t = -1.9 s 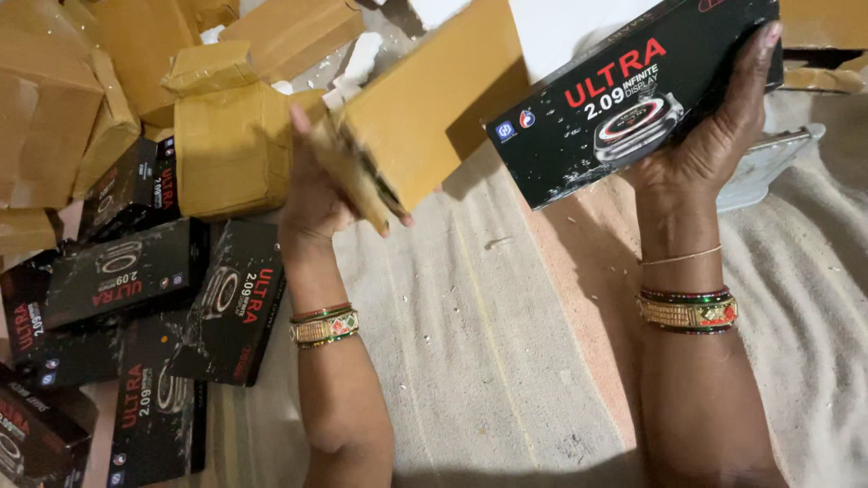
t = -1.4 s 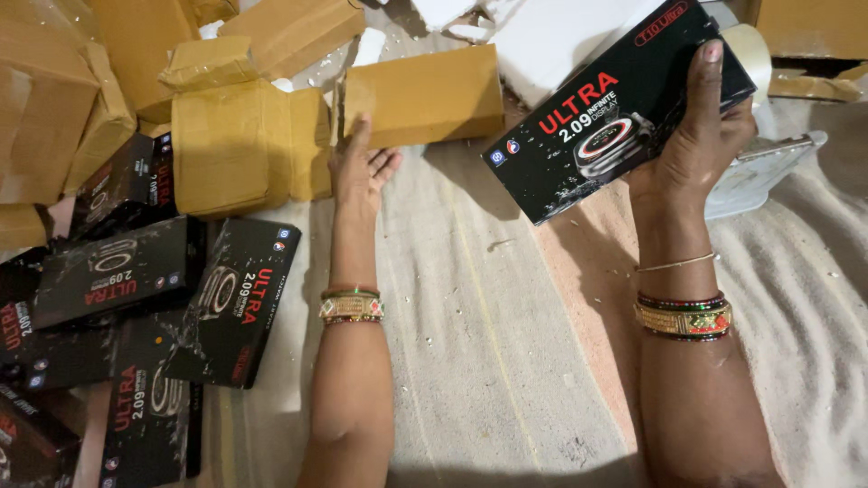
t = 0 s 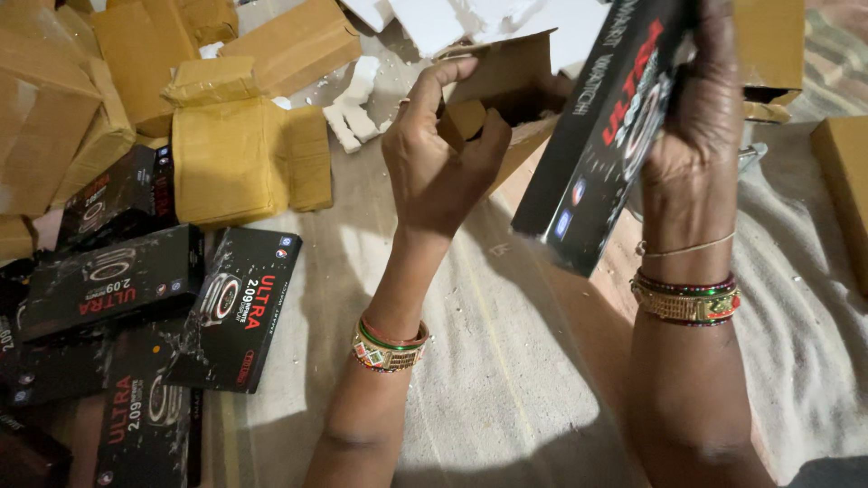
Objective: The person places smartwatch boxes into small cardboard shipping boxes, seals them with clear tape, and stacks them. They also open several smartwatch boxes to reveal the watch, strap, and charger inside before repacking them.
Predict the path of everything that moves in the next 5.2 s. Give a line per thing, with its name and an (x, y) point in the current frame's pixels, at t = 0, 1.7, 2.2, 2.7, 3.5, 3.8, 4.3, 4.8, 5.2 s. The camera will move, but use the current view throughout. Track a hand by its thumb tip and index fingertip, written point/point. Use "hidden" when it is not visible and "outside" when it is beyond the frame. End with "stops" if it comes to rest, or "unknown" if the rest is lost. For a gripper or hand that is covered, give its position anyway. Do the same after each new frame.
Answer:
small brown cardboard shipping box: (499, 111) (453, 140) (454, 136) (458, 142) (452, 135) (445, 134) (443, 131) (455, 134) (454, 138)
black ULTRA smartwatch box: (610, 122) (453, 105) (450, 101) (463, 113) (447, 94) (440, 85) (440, 80) hidden hidden
left hand: (488, 110)/(466, 65) (393, 96)/(411, 57) (403, 99)/(376, 59) (423, 108)/(404, 76) (402, 87)/(390, 72) (393, 78)/(381, 59) (387, 78)/(380, 66) (423, 112)/(405, 81) (423, 108)/(408, 80)

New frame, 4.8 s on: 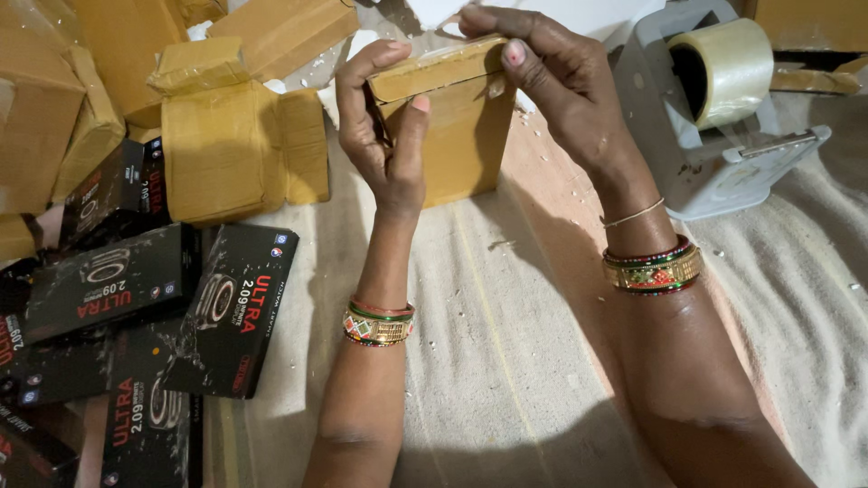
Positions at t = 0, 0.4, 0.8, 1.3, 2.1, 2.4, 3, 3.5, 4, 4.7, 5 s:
small brown cardboard shipping box: (454, 125) (454, 129) (445, 130) (449, 127) (440, 128) (434, 126) (437, 133) (448, 130) (434, 133) (432, 142) (442, 140)
strip of clear tape: hidden hidden hidden hidden hidden hidden (753, 127) (763, 172) (649, 98) (419, 106) (433, 100)
left hand: (420, 100)/(399, 65) (420, 95)/(402, 64) (407, 95)/(408, 79) (434, 99)/(405, 81) (406, 73)/(387, 85) (399, 69)/(381, 82) (412, 81)/(397, 90) (420, 73)/(403, 83) (376, 91)/(408, 82) (413, 115)/(419, 88) (443, 100)/(421, 92)
right hand: (499, 51)/(474, 23) (490, 60)/(474, 36) (480, 106)/(461, 48) (472, 101)/(481, 70) (578, 78)/(592, 66) (668, 101)/(710, 83) (846, 116)/(820, 122) (775, 184)/(782, 188) (633, 135)/(649, 112) (439, 101)/(450, 98) (447, 92)/(457, 45)

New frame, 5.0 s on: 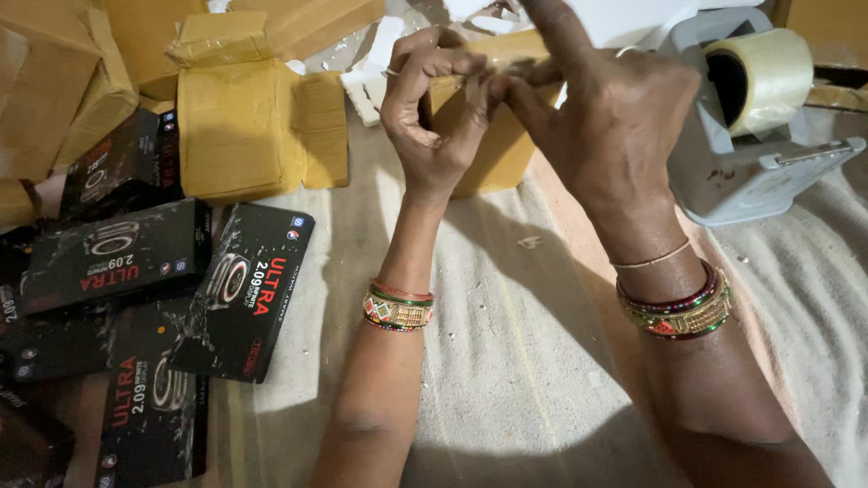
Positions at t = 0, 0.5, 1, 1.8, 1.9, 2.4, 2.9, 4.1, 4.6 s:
small brown cardboard shipping box: (496, 119) (491, 130) (500, 120) (533, 83) (526, 97) (523, 137) (512, 140) (528, 133) (524, 134)
strip of clear tape: (491, 76) (498, 69) (504, 63) hidden hidden hidden hidden hidden hidden
left hand: (497, 78)/(475, 68) (425, 53)/(434, 27) (504, 86)/(469, 65) (505, 124)/(480, 92) (487, 124)/(458, 101) (442, 102)/(447, 116) (443, 100)/(446, 125) (455, 107)/(433, 117) (441, 75)/(440, 130)
right hand: (509, 68)/(532, 15) (489, 98)/(473, 60) (525, 70)/(531, 41) (621, 22)/(619, 19) (623, 36)/(621, 37) (462, 157)/(487, 97) (519, 105)/(580, 60) (455, 180)/(489, 112) (582, 81)/(582, 86)

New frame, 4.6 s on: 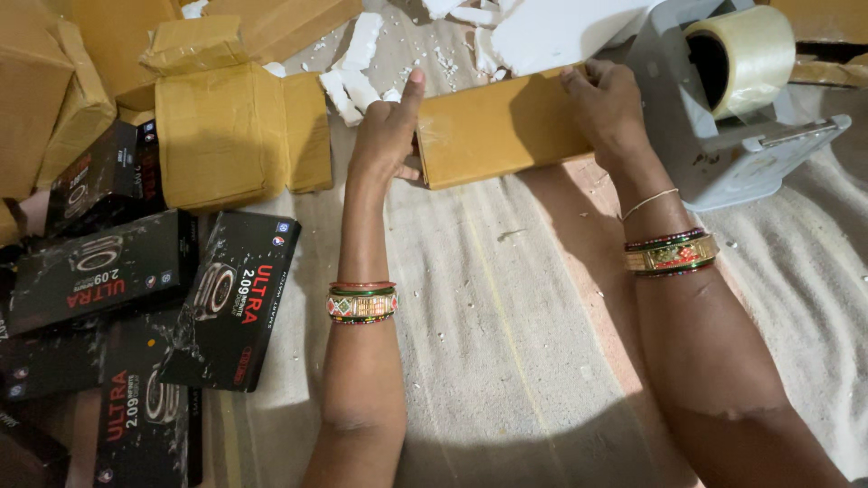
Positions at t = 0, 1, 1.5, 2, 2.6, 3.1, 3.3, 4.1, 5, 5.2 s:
small brown cardboard shipping box: (507, 127) (502, 136) (498, 150) (495, 144) (329, 147) hidden hidden hidden hidden hidden
black ULTRA smartwatch box lid: (232, 300) (232, 300) (232, 300) (232, 300) (232, 300) (232, 300) (235, 282) (421, 144) (450, 159) (448, 162)
left hand: (418, 71)/(422, 126) (392, 81)/(401, 114) (384, 90)/(398, 116) (395, 169)/(406, 168) (403, 184)/(408, 174) (419, 178)/(415, 169) (421, 171)/(422, 161) (364, 158)/(418, 147) (428, 166)/(423, 134) (430, 165)/(426, 135)
right hand: (563, 72)/(564, 76) (567, 64)/(573, 69) (548, 107)/(567, 73) (562, 106)/(566, 78) (400, 137)/(434, 95) outside (180, 430)/(154, 347) (434, 182)/(405, 161) (470, 184)/(463, 155) (468, 183)/(458, 154)

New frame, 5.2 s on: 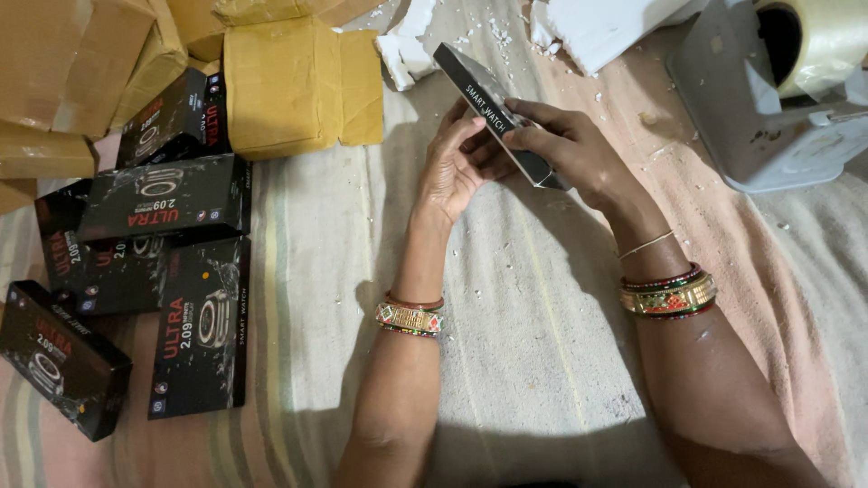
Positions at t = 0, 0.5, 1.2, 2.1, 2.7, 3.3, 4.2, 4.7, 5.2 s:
black ULTRA smartwatch box lid: (496, 114) (514, 104) (619, 83) (636, 85) stops
white inner box tray: hidden (491, 127) (493, 114) (425, 113) (436, 122) (436, 122) (385, 121) (402, 117) (475, 128)
smartwatch body: hidden hidden hidden (530, 177) (580, 94) (498, 143) (441, 145) (455, 147) (523, 183)
long orange watch strap: hidden hidden hidden (520, 127) (520, 127) (520, 127) (520, 127) (522, 115) (475, 99)
left hand: (476, 119)/(474, 91) (468, 125)/(486, 116) (521, 105)/(443, 89) (390, 119)/(423, 70) (401, 108)/(434, 79) (394, 114)/(426, 85) (348, 122)/(369, 82) (362, 117)/(387, 79) (432, 114)/(463, 105)
right hand: (517, 136)/(507, 109) (534, 116)/(511, 100) (584, 104)/(627, 52) (523, 199)/(532, 174) (592, 67)/(585, 80) (507, 133)/(514, 121) (554, 126)/(552, 120) (537, 134)/(550, 113) (497, 133)/(500, 115)

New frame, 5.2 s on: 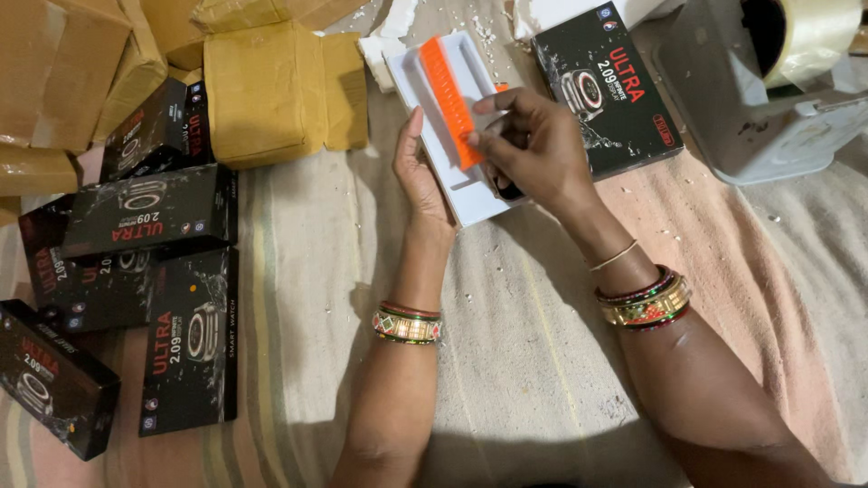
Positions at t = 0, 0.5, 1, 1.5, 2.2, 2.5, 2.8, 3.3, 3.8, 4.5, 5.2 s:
white inner box tray: (457, 129) (400, 125) (396, 124) (445, 132) (358, 130) (367, 129) (377, 129) (391, 128) (398, 128) (420, 130) (430, 132)
smartwatch body: (507, 183) (455, 158) (450, 159) (496, 182) (417, 148) (426, 150) (434, 153) (447, 157) (451, 159) (470, 165) (478, 165)
long orange watch strap: (450, 102) (381, 128) (375, 130) (432, 135) (344, 140) (354, 138) (362, 138) (375, 135) (381, 134) (404, 136) (413, 136)
short orange watch strap: (502, 89) (502, 89) (503, 106) (447, 108) (337, 131) (346, 130) (353, 128) (366, 124) (374, 125) (398, 126) (404, 125)
white watch charger: (473, 154) (473, 154) (473, 154) (473, 154) (473, 154) (473, 154) (477, 137) (494, 140) (500, 108) (445, 116) (452, 116)
white paper leaflet: (466, 120) (466, 120) (466, 120) (466, 120) (466, 120) (466, 120) (466, 120) (481, 107) (487, 99) (496, 89) (507, 37)
left hand: (412, 116)/(444, 105) (349, 118)/(373, 94) (345, 117)/(374, 86) (398, 113)/(424, 100) (301, 130)/(326, 90) (311, 128)/(338, 87) (321, 125)/(347, 83) (335, 120)/(361, 82) (343, 119)/(378, 82) (368, 119)/(399, 92) (378, 117)/(412, 90)
right hand: (478, 134)/(479, 115) (519, 116)/(521, 99) (494, 126)/(519, 121) (460, 135)/(480, 115) (484, 151)/(490, 128) (479, 175)/(474, 142) (479, 166)/(484, 164) (493, 158)/(498, 126) (522, 118)/(525, 108) (525, 97)/(521, 83) (533, 81)/(535, 60)

